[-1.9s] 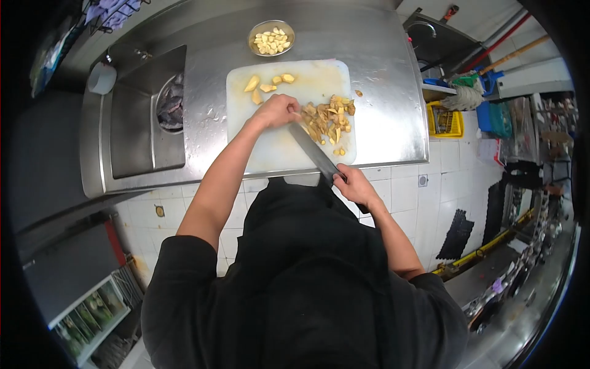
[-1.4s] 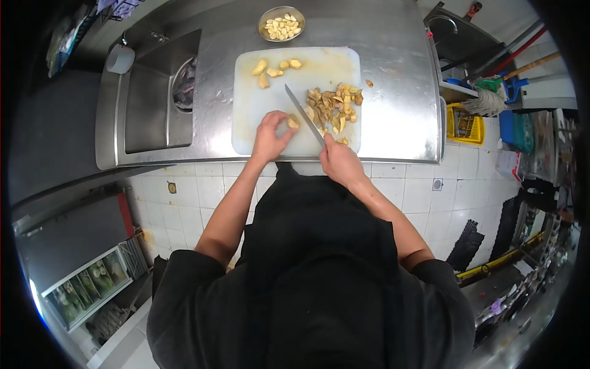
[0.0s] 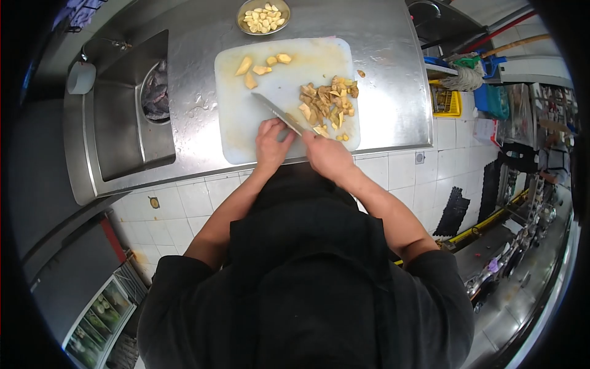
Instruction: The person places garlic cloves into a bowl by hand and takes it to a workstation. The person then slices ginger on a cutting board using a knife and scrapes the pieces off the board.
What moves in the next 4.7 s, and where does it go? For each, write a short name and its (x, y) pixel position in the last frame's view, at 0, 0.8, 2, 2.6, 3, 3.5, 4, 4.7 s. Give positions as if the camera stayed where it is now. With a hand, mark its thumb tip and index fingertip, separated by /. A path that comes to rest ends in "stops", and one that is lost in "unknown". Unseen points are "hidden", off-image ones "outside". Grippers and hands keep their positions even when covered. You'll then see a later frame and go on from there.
large kitchen knife: (287, 120) (297, 125) (300, 113) (282, 131) (284, 135) (280, 126) (289, 120) (295, 120)
small orange-yellow ginger chunk: (285, 126) hidden (270, 123) (267, 125) (269, 128) stops
left hand: (292, 135)/(287, 124) (292, 133)/(289, 119) (280, 135)/(282, 120) (278, 137)/(274, 126) (276, 137)/(273, 127) (278, 134)/(275, 127) (282, 135)/(280, 124) (281, 138)/(278, 128)
right hand: (312, 147)/(313, 140) (320, 156)/(322, 147) (318, 145)/(320, 139) (310, 162)/(310, 151) (311, 170)/(312, 157) (307, 155)/(307, 147) (311, 151)/(314, 147) (310, 142)/(310, 139)

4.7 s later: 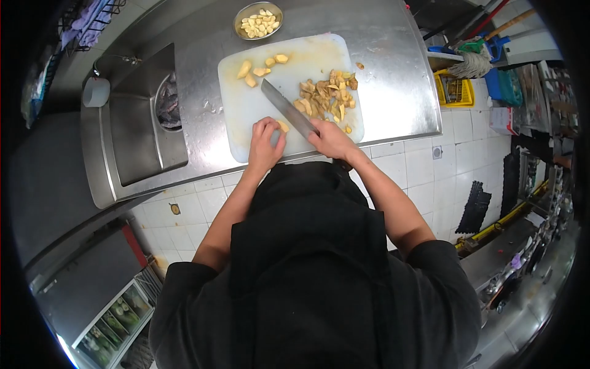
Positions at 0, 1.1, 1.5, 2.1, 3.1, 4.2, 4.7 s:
large kitchen knife: (295, 115) (316, 112) (381, 99) (426, 87) (447, 92) (404, 76) (389, 69)
white cutting board: (290, 97) (297, 95) (351, 86) (366, 80) (372, 81) (353, 85) (354, 86)
small orange-yellow ginger chunk: (282, 126) (311, 82) (311, 82) (311, 82) (311, 82) (311, 82) (329, 70)
pile of brown ginger peelings: (328, 97) (328, 97) (388, 90) (417, 77) hidden hidden hidden
bunch of peeled yellow ginger pieces: (260, 70) (260, 70) (260, 70) (260, 70) (260, 70) (260, 70) (337, 51)
left hand: (284, 134)/(279, 125) (253, 110)/(235, 105) (313, 95)/(290, 88) (333, 90)/(307, 85) (332, 91)/(303, 81) (313, 100)/(283, 77) (337, 69)/(327, 38)
right hand: (311, 136)/(312, 133) (329, 136)/(331, 135) (391, 126)/(391, 124) (430, 113)/(429, 112) (453, 105)/(450, 103) (408, 93)/(407, 91) (396, 98)/(401, 90)

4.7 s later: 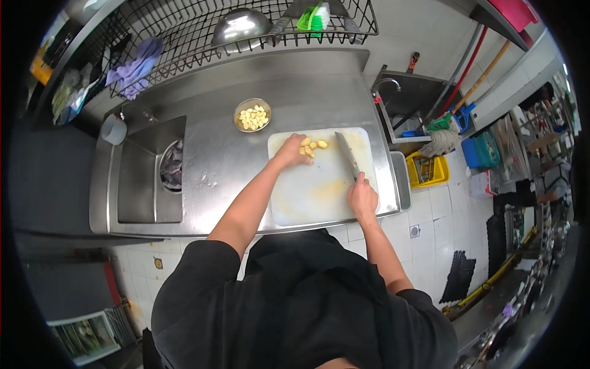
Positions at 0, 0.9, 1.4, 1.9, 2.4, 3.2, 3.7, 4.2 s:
large kitchen knife: (350, 161) (358, 173) (415, 207) (396, 219) (424, 202) (374, 195) (371, 192) (369, 193)
white cutting board: (322, 177) (321, 175) (337, 175) stops
small orange-yellow ginger chunk: (307, 161) (323, 165) stops
bunch of peeled yellow ginger pieces: (311, 147) (326, 146) stops
large shiny steel bowl: (242, 30) (242, 30) (242, 30) (242, 30) (242, 30) (238, 9) (246, 6) outside
left hand: (308, 163)/(304, 135) (286, 170)/(272, 150) (296, 172)/(279, 155) (296, 168)/(281, 154) (318, 125)/(313, 120) (233, 30)/(250, 15) (227, 22)/(243, 15) (235, 17)/(254, 3)
right hand: (355, 186)/(361, 179) (364, 193)/(366, 200) (415, 203)/(411, 216) (397, 226)/(392, 238) (425, 221)/(429, 226) (374, 222)/(385, 222) (368, 221)/(375, 226) (365, 220)/(373, 226)

